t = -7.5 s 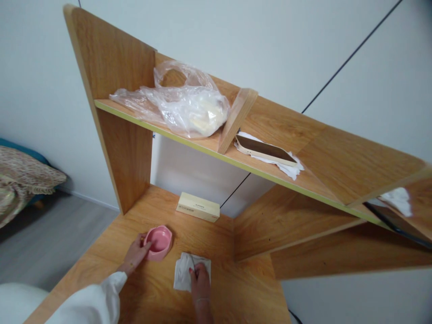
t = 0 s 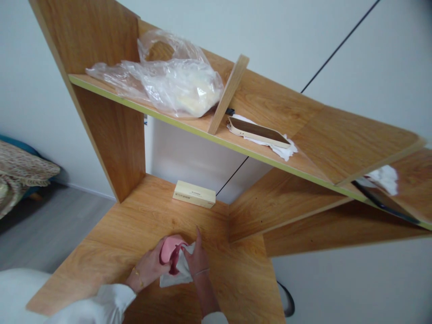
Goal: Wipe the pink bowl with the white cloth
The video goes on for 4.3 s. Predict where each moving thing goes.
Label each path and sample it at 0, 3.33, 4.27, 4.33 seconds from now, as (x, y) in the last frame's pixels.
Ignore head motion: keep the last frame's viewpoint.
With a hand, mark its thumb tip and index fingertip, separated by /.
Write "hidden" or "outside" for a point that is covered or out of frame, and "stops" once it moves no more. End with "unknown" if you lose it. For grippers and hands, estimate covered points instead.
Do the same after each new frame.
pink bowl: (172, 251) (213, 241) stops
white cloth: (180, 269) (194, 273) (208, 275) (208, 275)
left hand: (173, 260)/(174, 242) (187, 267)/(193, 252) (156, 261)/(164, 243) (156, 260)/(163, 243)
right hand: (183, 246)/(196, 232) (202, 268)/(204, 275) (164, 274)/(171, 254) (163, 275)/(171, 255)

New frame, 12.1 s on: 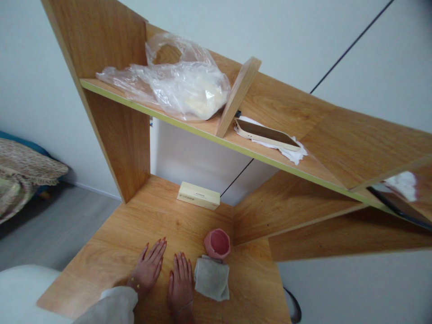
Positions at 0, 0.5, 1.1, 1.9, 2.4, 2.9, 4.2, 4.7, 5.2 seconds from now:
pink bowl: (217, 244) (217, 244) (217, 244) (217, 244) (217, 244) (217, 244) hidden hidden (155, 222)
white cloth: (212, 278) (212, 278) (212, 278) (212, 278) (211, 277) (200, 278) (139, 251) (136, 249) (145, 253)
left hand: (159, 261)/(168, 245) (159, 261)/(168, 245) (158, 262)/(168, 245) (158, 260)/(168, 244) (159, 260)/(168, 244) (163, 262)/(168, 244) (150, 257)/(151, 242) (154, 266)/(156, 256) (148, 247)/(149, 239)
right hand: (174, 273)/(174, 257) (174, 274)/(174, 257) (174, 273)/(175, 256) (173, 275)/(175, 256) (223, 277)/(230, 274) (210, 273)/(212, 276) unknown

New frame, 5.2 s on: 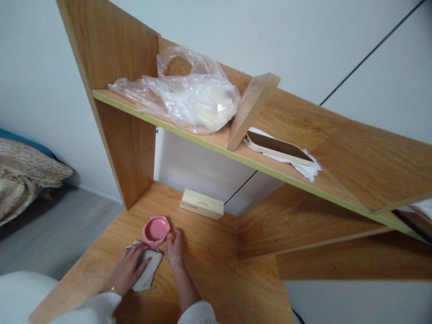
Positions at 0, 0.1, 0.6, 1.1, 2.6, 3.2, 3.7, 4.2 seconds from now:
left hand: (148, 259)/(149, 250) (148, 257)/(148, 253) (152, 253)/(151, 252) (150, 272)/(155, 262) (174, 290)/(184, 272) stops

